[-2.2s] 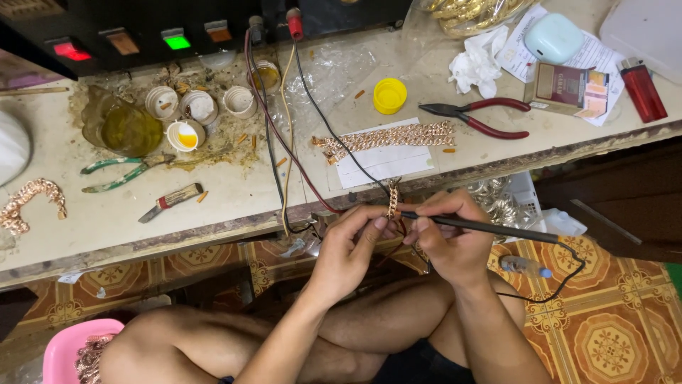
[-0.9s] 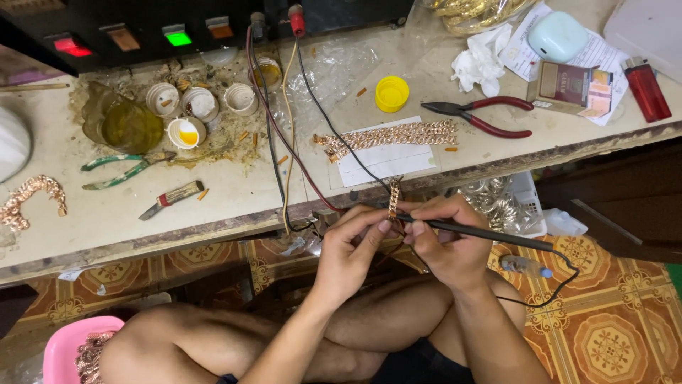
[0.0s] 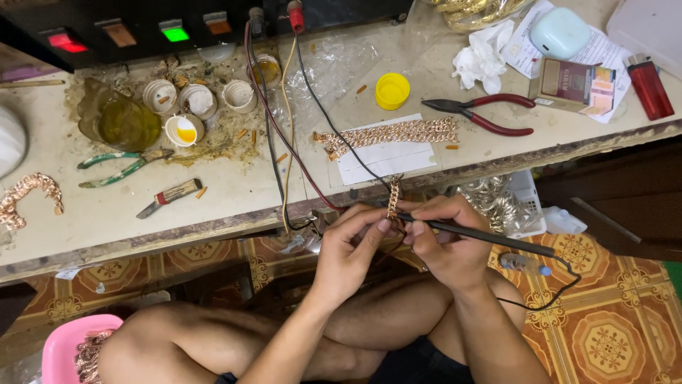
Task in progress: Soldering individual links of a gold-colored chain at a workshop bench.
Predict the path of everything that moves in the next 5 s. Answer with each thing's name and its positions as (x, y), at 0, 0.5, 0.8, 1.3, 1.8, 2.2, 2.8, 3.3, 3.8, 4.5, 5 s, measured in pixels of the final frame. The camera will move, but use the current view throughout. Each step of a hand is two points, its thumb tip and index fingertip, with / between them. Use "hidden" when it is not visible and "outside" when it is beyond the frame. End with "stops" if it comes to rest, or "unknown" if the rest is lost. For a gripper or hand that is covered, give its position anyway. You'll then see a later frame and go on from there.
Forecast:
black corded soldering pen: (476, 234) (477, 235) (476, 232) (498, 224) (500, 218) (493, 218) stops
left hand: (384, 220)/(394, 212) (384, 222)/(394, 214) (383, 220)/(393, 212) (390, 231)/(399, 212) (393, 230)/(398, 198) stops
right hand: (410, 221)/(415, 217) (412, 221)/(416, 217) (411, 220)/(415, 214) (435, 209)/(435, 206) (434, 205)/(436, 203) (425, 204)/(429, 201) stops

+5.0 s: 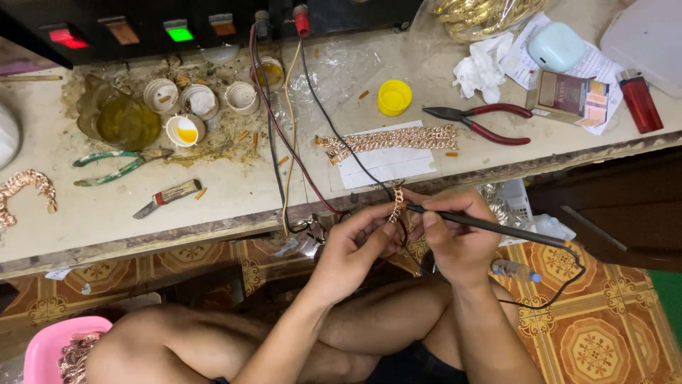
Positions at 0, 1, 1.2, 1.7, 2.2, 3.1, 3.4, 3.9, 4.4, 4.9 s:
black corded soldering pen: (488, 225) (484, 226) (483, 226) (483, 226) (486, 227) (483, 226) (491, 221) (495, 208) (489, 205) (488, 204)
right hand: (424, 210)/(427, 205) (422, 212)/(424, 207) (423, 212)/(424, 207) (422, 213)/(425, 208) (423, 215)/(425, 212) (423, 213)/(424, 209) (428, 207)/(430, 203) (431, 199)/(433, 197) stops

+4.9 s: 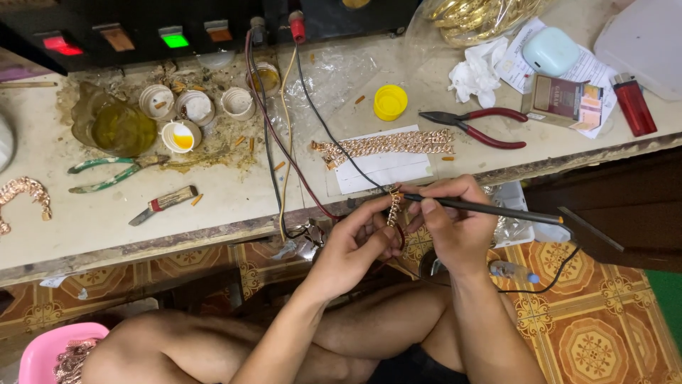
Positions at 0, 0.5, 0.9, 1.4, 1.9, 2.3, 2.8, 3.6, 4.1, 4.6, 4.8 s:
black corded soldering pen: (484, 208) (486, 209) (487, 211) (487, 211) (487, 211) (484, 209) (487, 214) (482, 241) (483, 240) (479, 236) (478, 236)
right hand: (425, 201)/(427, 196) (423, 201)/(426, 198) (425, 204)/(428, 202) (427, 203)/(429, 202) (426, 204)/(428, 203) (424, 200)/(426, 199) (427, 207)/(427, 205) (417, 211)/(423, 209) stops

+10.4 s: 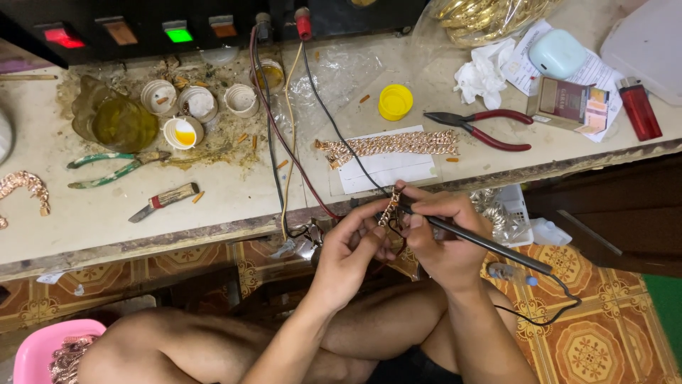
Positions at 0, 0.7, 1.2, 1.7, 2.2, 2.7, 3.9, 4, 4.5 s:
rose-gold link chain: (389, 210) (393, 209) (389, 222) (394, 201) (389, 216) (359, 230) (415, 129) (411, 133) (396, 138)
black corded soldering pen: (478, 238) (480, 94) (409, 244) (413, 265) (499, 230) (439, 219) (539, 127) (519, 133) (476, 141)
crumpled white tissue: (484, 74) (472, 72) (395, 195) (394, 216) (473, 69) stops
left hand: (379, 231)/(389, 202) (383, 232)/(393, 208) (385, 238)/(388, 211) (384, 239)/(388, 206) (387, 252)/(391, 234) (320, 273)/(327, 249) (344, 142)/(369, 132) (335, 144)/(363, 139) (324, 157)/(345, 150)
right hand: (408, 214)/(414, 210) (476, 81)/(483, 65) (398, 220)/(389, 204) (396, 248)/(388, 234) (454, 136)/(472, 218) (417, 204)/(376, 199) (481, 134)/(477, 113) (468, 139)/(463, 126) (453, 144)/(450, 134)

